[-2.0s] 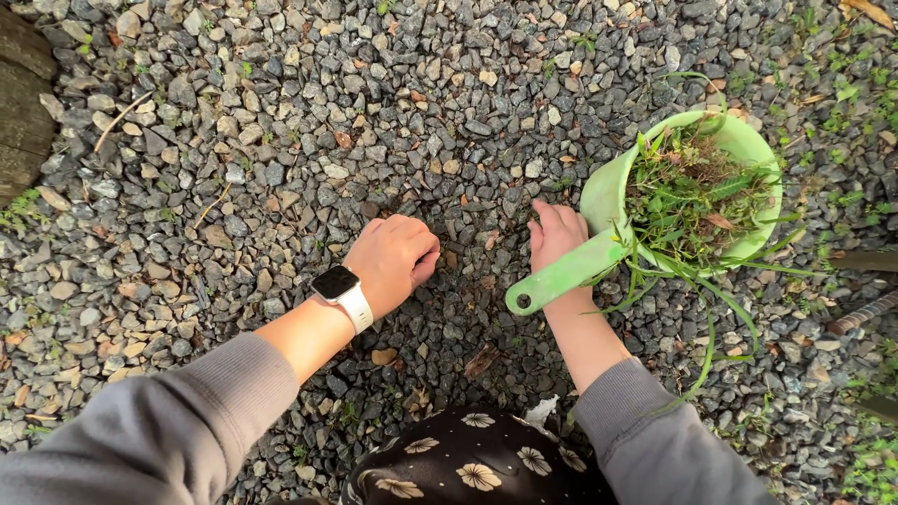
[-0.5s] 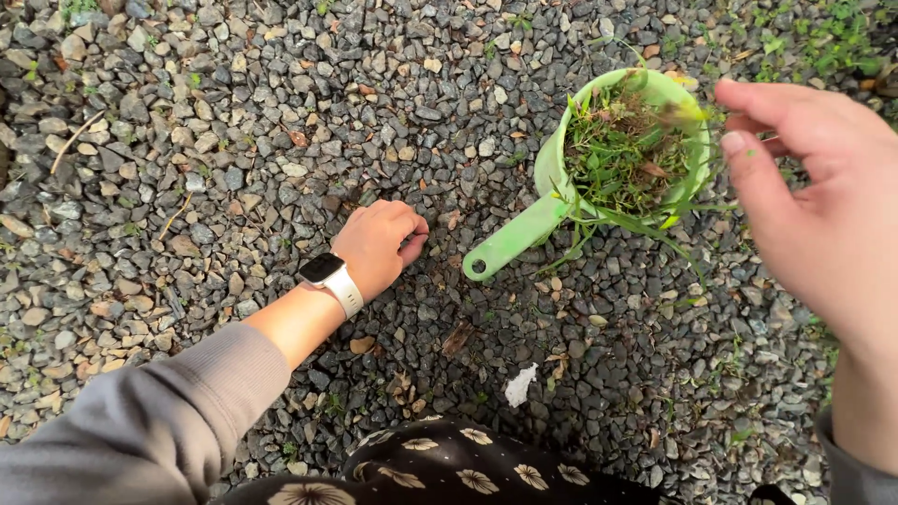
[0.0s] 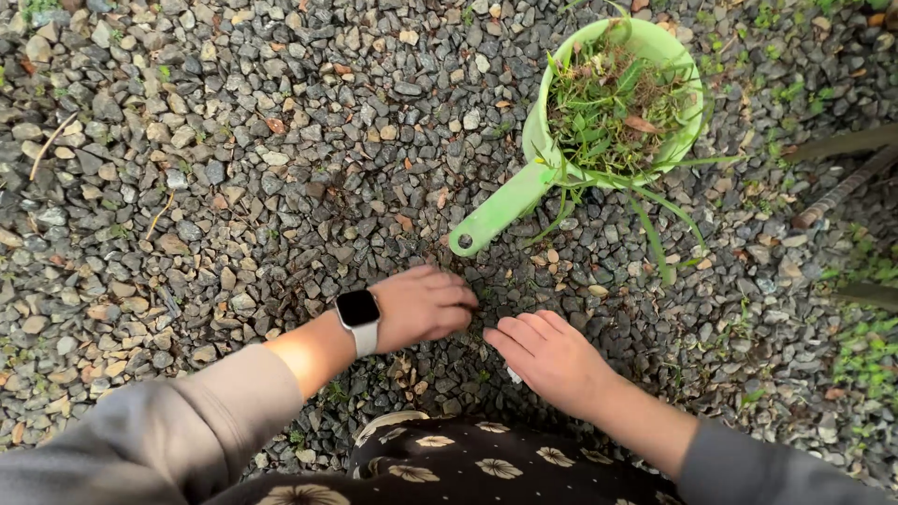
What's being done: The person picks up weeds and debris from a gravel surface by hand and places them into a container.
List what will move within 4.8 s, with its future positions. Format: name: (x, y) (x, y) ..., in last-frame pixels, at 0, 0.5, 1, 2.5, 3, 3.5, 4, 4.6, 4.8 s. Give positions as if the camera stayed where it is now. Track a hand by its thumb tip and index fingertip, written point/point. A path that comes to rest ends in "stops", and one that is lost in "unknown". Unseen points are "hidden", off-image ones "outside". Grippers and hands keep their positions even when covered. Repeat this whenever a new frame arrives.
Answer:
left hand: (450, 333)/(464, 322) (430, 314)/(459, 309) (404, 312)/(422, 294) (380, 196)/(376, 186) (383, 190)/(378, 191) (384, 160)/(378, 159) (416, 169)/(412, 165) (438, 173)/(453, 154) (478, 180)/(499, 151)
right hand: (509, 359)/(490, 334) (507, 384)/(484, 370) (503, 366)/(493, 353) (490, 332)/(491, 318) (559, 260)/(574, 252) (546, 267)/(539, 255) (493, 285)/(492, 273) (516, 275)/(512, 263) (516, 281)/(504, 265)

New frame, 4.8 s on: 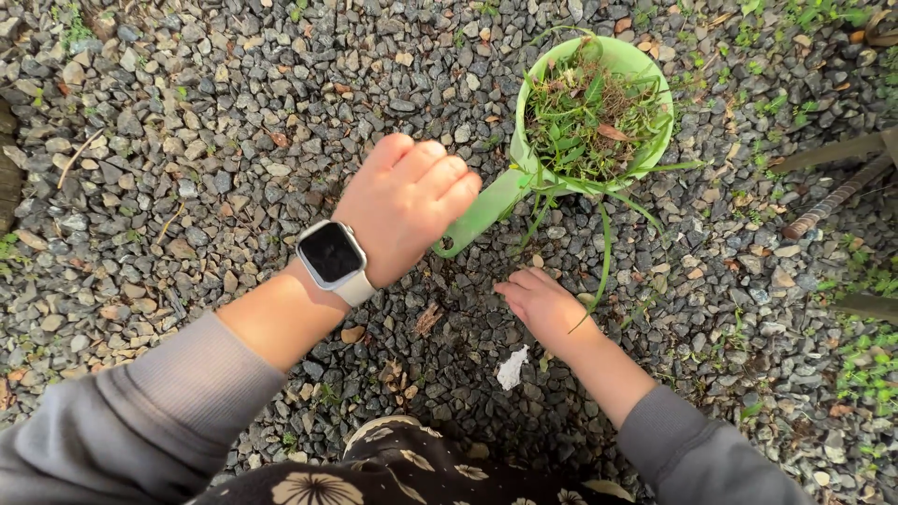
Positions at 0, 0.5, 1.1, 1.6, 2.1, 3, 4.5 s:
left hand: (454, 203)/(473, 177) (539, 172)/(559, 152) (583, 88)/(633, 89) (445, 50)/(470, 37) (161, 197)/(158, 191) (266, 258)/(282, 247) (312, 377)/(326, 367)
right hand: (512, 302)/(500, 286) (511, 307)/(508, 294) (551, 362)/(553, 353) (644, 97)/(652, 84) (576, 143)/(585, 89) (626, 153)/(626, 114) (408, 388)/(395, 374)

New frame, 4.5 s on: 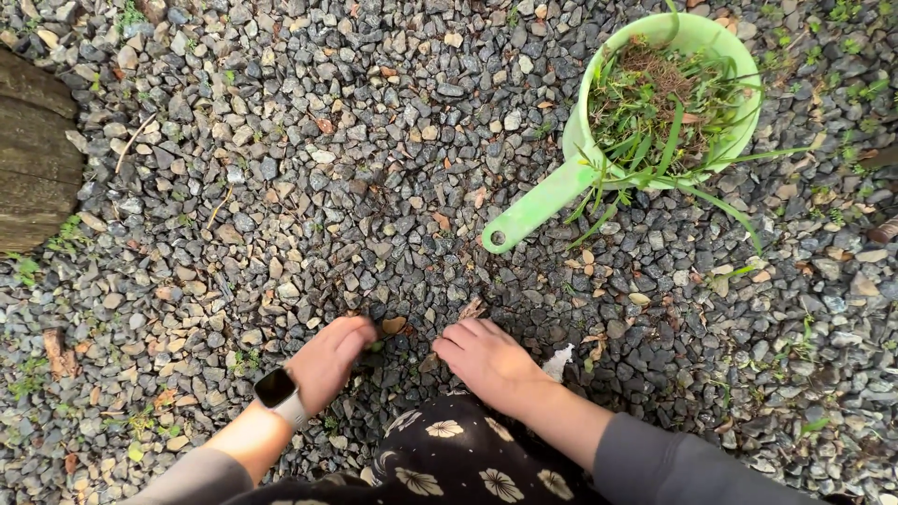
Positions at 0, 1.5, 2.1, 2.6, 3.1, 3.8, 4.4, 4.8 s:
left hand: (356, 348)/(369, 339) (387, 373)/(414, 357) (469, 203)/(485, 206) (733, 53)/(823, 21) (693, 77)/(734, 53) (633, 76)/(674, 33) (672, 149)/(752, 82) (601, 142)/(652, 88)
right hand: (453, 366)/(440, 351) (483, 375)/(465, 357) (475, 387)/(472, 381) (471, 386)/(472, 381) (495, 330)/(492, 320) (715, 107)/(697, 80) (849, 252)/(863, 218) (852, 154)/(878, 117)

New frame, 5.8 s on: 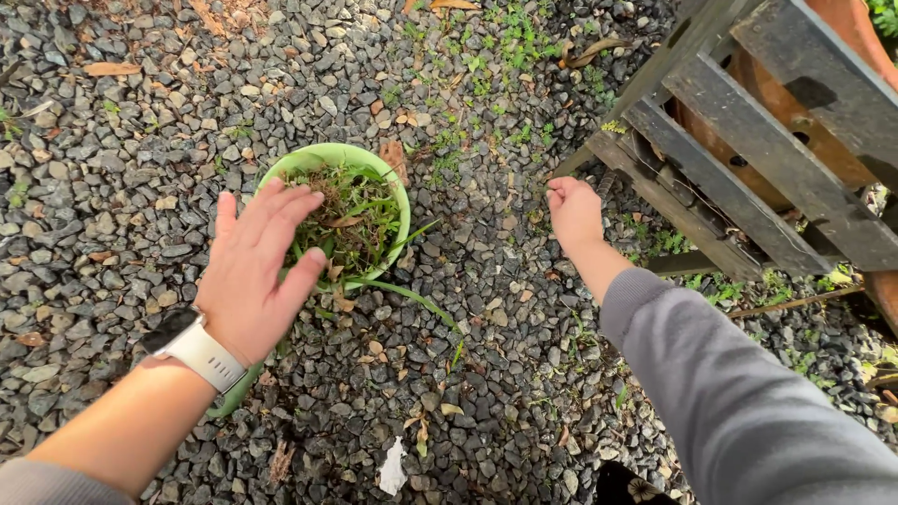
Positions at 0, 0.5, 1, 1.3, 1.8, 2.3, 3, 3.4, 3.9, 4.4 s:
left hand: (319, 254)/(315, 199) (306, 238)/(286, 200) (310, 235)/(294, 200) (311, 232)/(296, 197) (295, 250)/(283, 214) (304, 242)/(289, 208) (296, 244)/(281, 207) (307, 243)/(294, 200) outside/(414, 492) outside/(320, 498)
right hand: (552, 192)/(552, 184) (533, 194)/(544, 191) (547, 195)/(553, 196) (539, 187)/(538, 168) (533, 186)/(534, 187) (532, 186)/(532, 184) (514, 137)/(517, 137) (362, 187)/(348, 170) (461, 455)/(437, 447) (456, 442)/(443, 444)

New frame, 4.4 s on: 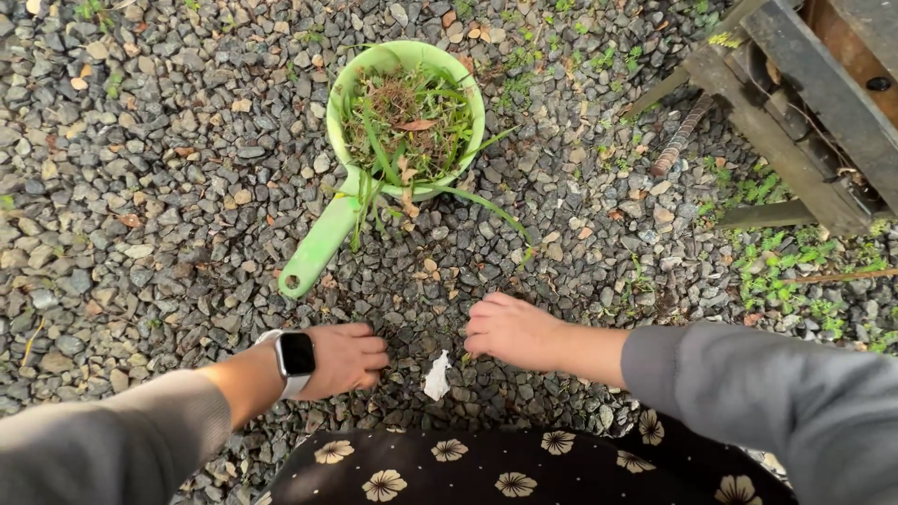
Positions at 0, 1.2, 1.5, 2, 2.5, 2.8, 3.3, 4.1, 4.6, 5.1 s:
green plastic scoop with weeds: (400, 125) (400, 125) (400, 125) (400, 125) (400, 125) (400, 125) (392, 148) (399, 156) stops
left hand: (352, 382)/(358, 377) (345, 367)/(372, 363) (386, 333)/(428, 325) (420, 163)/(401, 80) (355, 156)/(331, 91) (322, 230)/(309, 207) (331, 260)/(311, 231) (332, 268)/(313, 218) stops
right hand: (489, 350)/(476, 350) (444, 269)/(442, 261) (441, 279)/(435, 270) (530, 123)/(527, 133) (442, 92)/(433, 56) (577, 84)/(584, 70) (621, 70)/(651, 34) (639, 71)/(644, 49) (613, 59)/(612, 51) (626, 39)/(622, 32)

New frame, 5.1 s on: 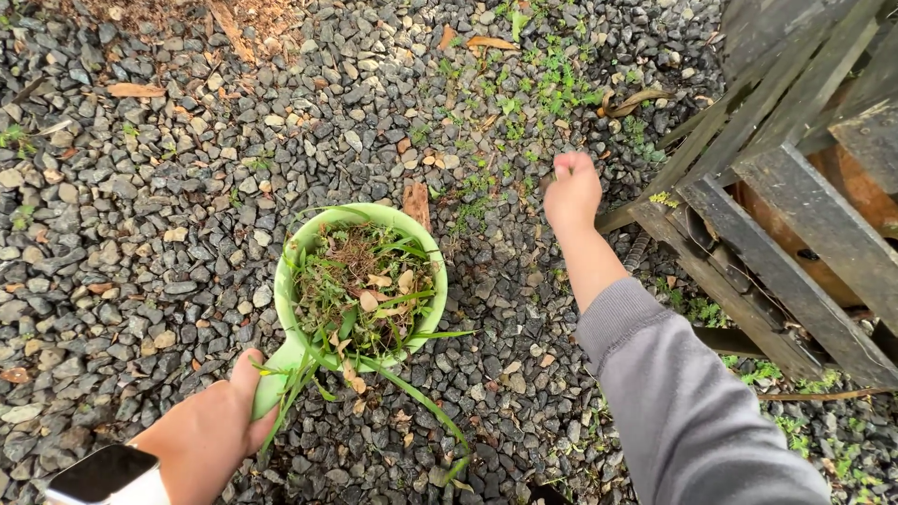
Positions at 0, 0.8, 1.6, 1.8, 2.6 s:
small weed clump with roots: (470, 213) (470, 213) (470, 213) (470, 213) (465, 164)
left hand: (277, 407)/(259, 354) (274, 401)/(259, 349) (285, 394)/(268, 373) (280, 399)/(271, 363) (292, 392)/(281, 357)
right hand: (560, 174)/(557, 168) (481, 181)/(482, 181) (477, 186)/(463, 176) (463, 193)/(467, 184) (497, 160)/(492, 162)

